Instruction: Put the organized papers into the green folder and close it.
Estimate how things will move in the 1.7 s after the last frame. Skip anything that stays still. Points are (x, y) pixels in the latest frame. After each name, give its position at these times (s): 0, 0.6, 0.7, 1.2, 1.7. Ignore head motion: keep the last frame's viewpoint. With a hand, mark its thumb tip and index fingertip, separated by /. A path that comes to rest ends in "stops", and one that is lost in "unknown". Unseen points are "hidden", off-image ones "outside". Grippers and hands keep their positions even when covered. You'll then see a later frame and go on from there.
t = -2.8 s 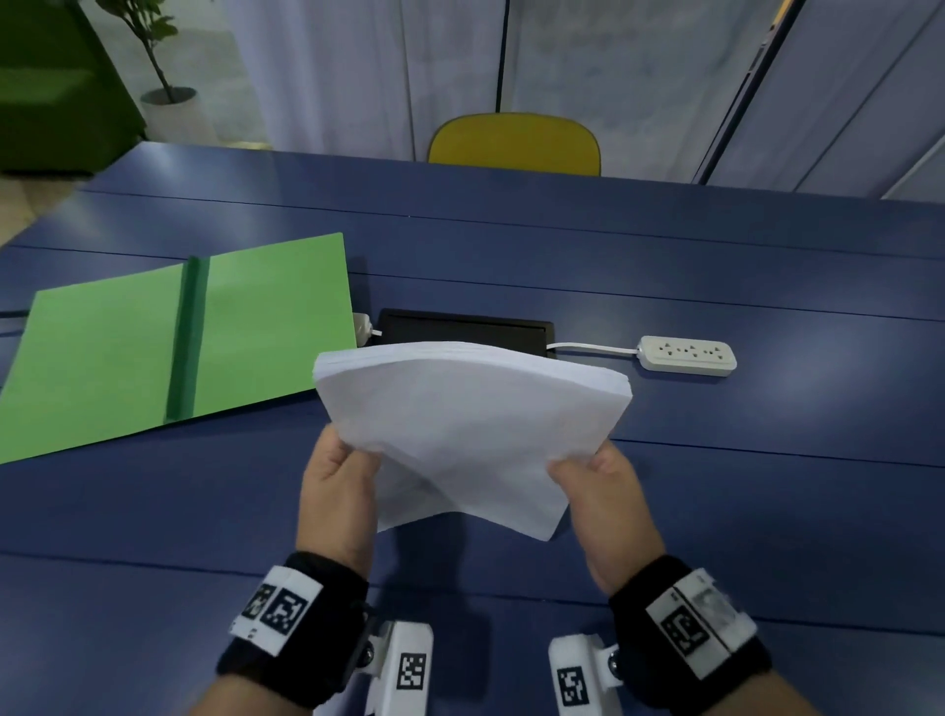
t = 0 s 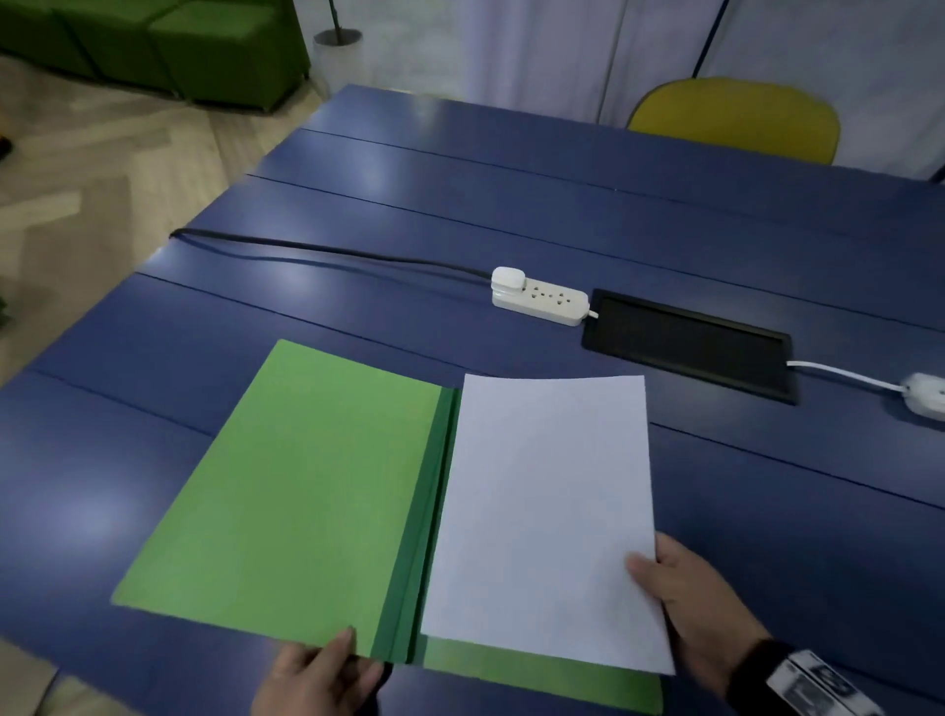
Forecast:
stack of white papers: (546, 517) (550, 542) (548, 539) hidden hidden
green folder: (406, 520) (412, 525) (413, 518) (553, 544) (644, 537)
left hand: (344, 634)/(348, 643) (366, 648)/(361, 631) (366, 634)/(366, 615) outside/(472, 622) (557, 665)/(576, 583)
right hand: (627, 564)/(607, 550) (630, 592)/(612, 588) (629, 590)/(612, 585) (695, 585)/(705, 637) outside

